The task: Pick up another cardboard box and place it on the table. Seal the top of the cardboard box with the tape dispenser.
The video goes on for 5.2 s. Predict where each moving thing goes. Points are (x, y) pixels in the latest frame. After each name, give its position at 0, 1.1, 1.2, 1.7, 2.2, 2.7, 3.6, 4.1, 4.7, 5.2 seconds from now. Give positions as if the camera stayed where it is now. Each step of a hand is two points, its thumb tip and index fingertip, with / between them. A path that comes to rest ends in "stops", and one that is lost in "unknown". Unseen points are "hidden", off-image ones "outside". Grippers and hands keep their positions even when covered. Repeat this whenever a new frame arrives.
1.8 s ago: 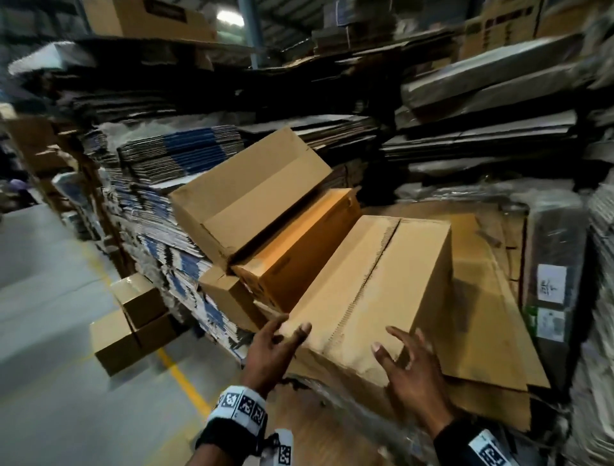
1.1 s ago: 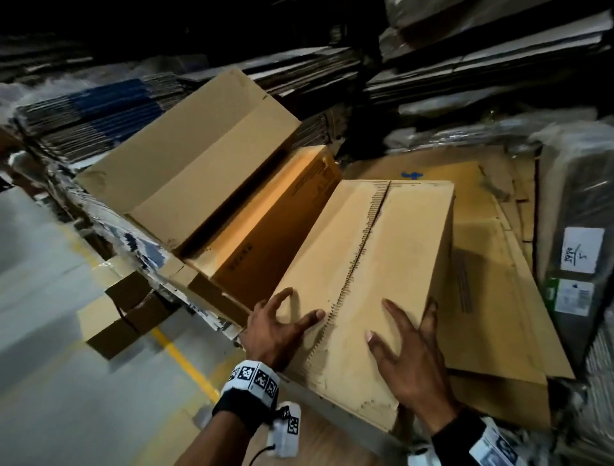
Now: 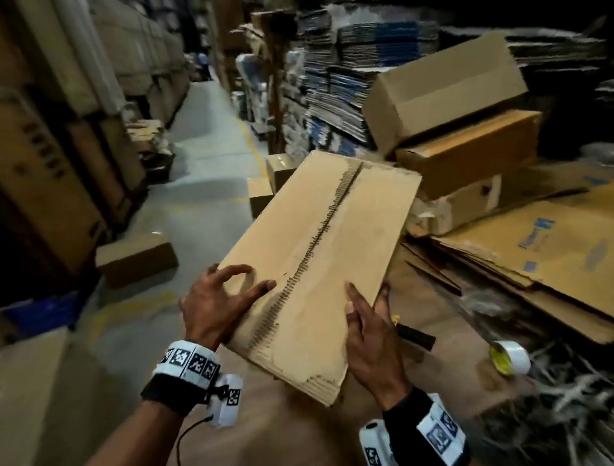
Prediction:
tan cardboard box: (317, 264) (241, 353) (243, 348) (243, 329) (243, 336) (256, 338) (292, 340) stops
orange and black tape dispenser: (411, 333) (411, 333) (411, 333) (411, 333) (381, 321) (381, 293) (335, 269) (259, 288) (217, 290) (221, 289)
left hand: (269, 286)/(249, 270) (216, 408)/(167, 411) (212, 402)/(162, 402) (246, 350)/(214, 342) (304, 315)/(282, 303) (318, 324)/(294, 317) (309, 303)/(290, 300) (238, 328)/(205, 320) (173, 314)/(158, 314) (183, 317)/(168, 314)
right hand: (344, 304)/(340, 280) (260, 398)/(256, 360) (255, 396)/(254, 359) (317, 321)/(310, 320) (404, 339)/(410, 324) (411, 320)/(410, 313) (370, 290)/(356, 277) (291, 303)/(284, 292) (249, 307)/(244, 296) (250, 305)/(247, 294)

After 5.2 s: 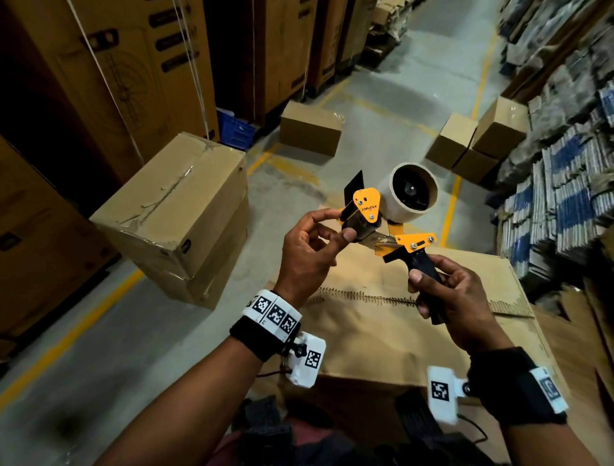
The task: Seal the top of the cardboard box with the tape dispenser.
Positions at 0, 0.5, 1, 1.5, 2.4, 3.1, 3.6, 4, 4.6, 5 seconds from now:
orange and black tape dispenser: (395, 231) (394, 242) (391, 252) (386, 262) (373, 283) (375, 284) (375, 278) (378, 282) (383, 270) (389, 263)
left hand: (347, 231)/(335, 216) (345, 251)/(337, 235) (353, 271)/(341, 249) (336, 273)/(331, 273) (351, 215)/(345, 218) (367, 240)/(368, 240) (368, 237)/(365, 226) (335, 268)/(323, 245) (333, 275)/(325, 248) (343, 247)/(338, 233)
right hand: (415, 273)/(415, 255) (412, 283)/(414, 269) (411, 294)/(411, 278) (407, 300)/(408, 291) (409, 243)/(407, 256) (402, 252)/(393, 254) (401, 247)/(401, 252) (406, 305)/(404, 319) (394, 304)/(390, 310) (401, 297)/(390, 294)

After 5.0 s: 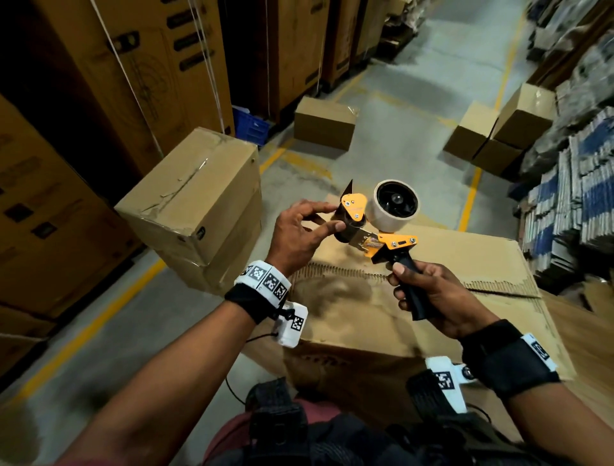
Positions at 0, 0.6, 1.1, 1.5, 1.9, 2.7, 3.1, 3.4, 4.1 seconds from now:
orange and black tape dispenser: (384, 235) (396, 233) (376, 235) (385, 226) (366, 235) (349, 249) (348, 253) (348, 252) (348, 245)
left hand: (340, 222)/(335, 209) (345, 223)/(347, 209) (316, 230)/(317, 227) (286, 235)/(285, 228) (276, 258)/(277, 256) (271, 271)/(276, 268) (281, 244)/(276, 237) (293, 257)/(296, 264) (293, 250)/(294, 258)
right hand: (395, 267)/(386, 268) (406, 267)/(397, 267) (392, 264)/(382, 269) (405, 260)/(396, 264) (383, 277)/(382, 271) (367, 285)/(372, 267) (369, 289)/(370, 268) (367, 288)/(369, 271) (366, 283)/(369, 267)

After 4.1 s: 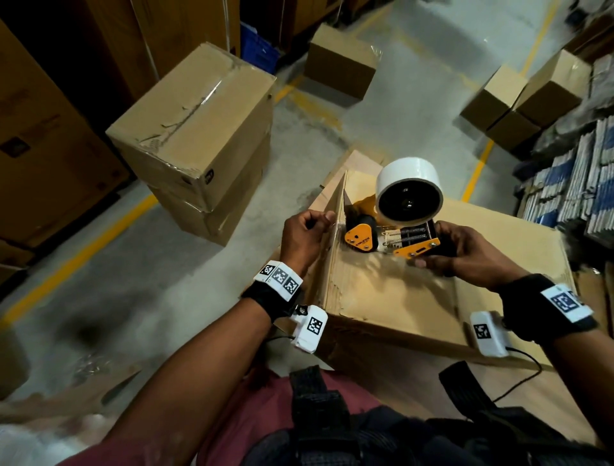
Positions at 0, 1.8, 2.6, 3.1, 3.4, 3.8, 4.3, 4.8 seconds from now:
orange and black tape dispenser: (401, 219) (406, 226) (464, 247) (449, 248) (460, 253) (499, 269) (502, 270) (490, 270)
left hand: (331, 214)/(329, 223) (337, 238)/(332, 231) (354, 210)/(327, 218) (413, 285)/(374, 228) (405, 285)/(370, 227) (405, 287)/(372, 227) (388, 290)/(367, 227) (440, 310)/(410, 240)
right hand: (416, 264)/(418, 245) (433, 262)/(423, 245) (493, 285)/(488, 272) (491, 283)/(473, 260) (507, 288)/(488, 266) (543, 302)/(531, 287) (542, 310)/(529, 292) (528, 310)/(526, 297)

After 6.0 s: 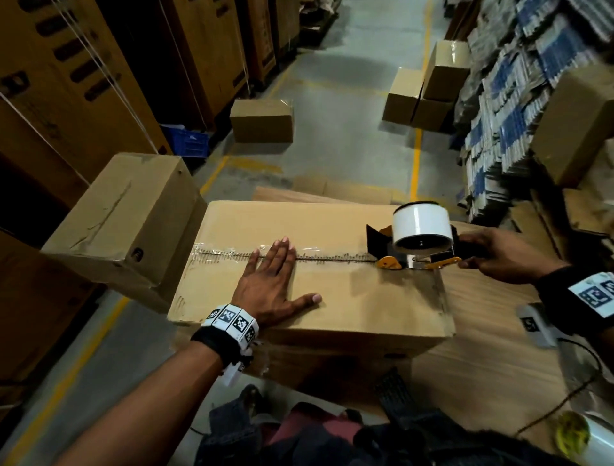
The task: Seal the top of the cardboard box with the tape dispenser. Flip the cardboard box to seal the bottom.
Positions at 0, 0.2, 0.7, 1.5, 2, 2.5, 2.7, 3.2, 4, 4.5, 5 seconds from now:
orange and black tape dispenser: (418, 242) (411, 248) (413, 251) (476, 264) (421, 275) (428, 280) (446, 299) (420, 287) (447, 326) (469, 312) (469, 312)
left hand: (316, 293)/(293, 246) (300, 295)/(282, 247) (362, 304)/(337, 252) (378, 306)/(356, 252) (329, 295)/(319, 241) (372, 303)/(358, 253) (372, 302)/(358, 252) (372, 302)/(359, 252) (373, 301)/(360, 253) (370, 286)/(364, 252) (367, 287)/(362, 253)
right hand: (463, 268)/(454, 257) (450, 277)/(443, 266) (431, 286)/(429, 275) (482, 293)/(488, 289) (412, 313)/(407, 303) (429, 316)/(422, 308) (446, 334)/(443, 329) (432, 328)/(423, 316) (451, 367)/(450, 370) (435, 308)/(445, 299) (372, 302)/(371, 278)

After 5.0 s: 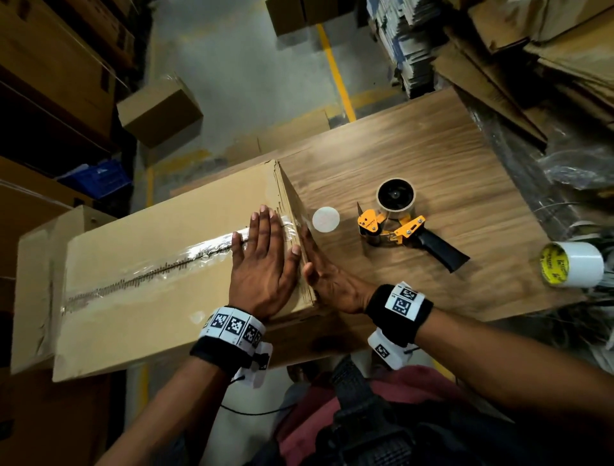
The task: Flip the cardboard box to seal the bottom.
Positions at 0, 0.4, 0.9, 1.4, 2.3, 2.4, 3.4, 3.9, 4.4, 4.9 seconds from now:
tan cardboard box: (187, 272) (187, 272) (187, 272) (193, 232) (225, 200) stops
orange and black tape dispenser: (401, 224) (401, 224) (395, 214) (389, 190) (331, 216) (298, 239) (126, 344) (56, 406) (85, 381) (120, 355)
left hand: (291, 249)/(274, 214) (293, 248)/(273, 214) (319, 231)/(285, 194) (314, 210)/(272, 190) (265, 213)/(260, 172) (282, 225)/(274, 175) (155, 350)/(143, 291) (167, 347)/(141, 309) (201, 346)/(203, 329) (199, 354)/(211, 337)
right hand: (300, 264)/(300, 232) (407, 219)/(414, 213) (417, 237)/(430, 244) (408, 224)/(421, 228) (396, 237)/(401, 220) (384, 239)/(389, 220) (281, 294)/(287, 267) (233, 330)/(264, 273) (246, 314)/(274, 262) (272, 288)/(278, 265)

